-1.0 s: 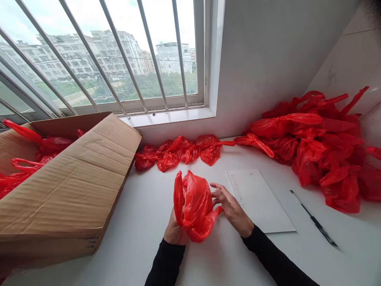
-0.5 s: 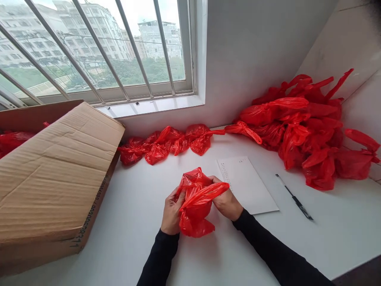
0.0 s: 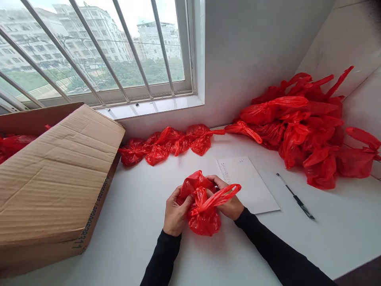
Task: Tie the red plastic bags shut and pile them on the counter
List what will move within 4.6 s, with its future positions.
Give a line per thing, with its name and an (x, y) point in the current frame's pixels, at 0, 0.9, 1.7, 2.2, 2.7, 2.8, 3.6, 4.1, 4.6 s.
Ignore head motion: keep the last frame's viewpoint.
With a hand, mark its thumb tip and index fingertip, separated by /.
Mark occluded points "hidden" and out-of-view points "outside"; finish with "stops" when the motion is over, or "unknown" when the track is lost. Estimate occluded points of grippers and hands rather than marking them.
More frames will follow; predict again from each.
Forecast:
red plastic bag with looped handles: (201, 205) hidden (196, 221) (198, 211) (199, 207) (196, 208) (196, 202) (196, 203) (197, 205)
knotted red plastic bag: (199, 139) (196, 140) (123, 188) stops
left hand: (194, 193)/(192, 185) (212, 143)/(207, 137) (136, 191)/(131, 177) (163, 187)/(161, 177) (189, 195)/(188, 195) (187, 195)/(186, 196) (190, 196)/(184, 183) (190, 195)/(183, 181) (190, 195)/(191, 190)

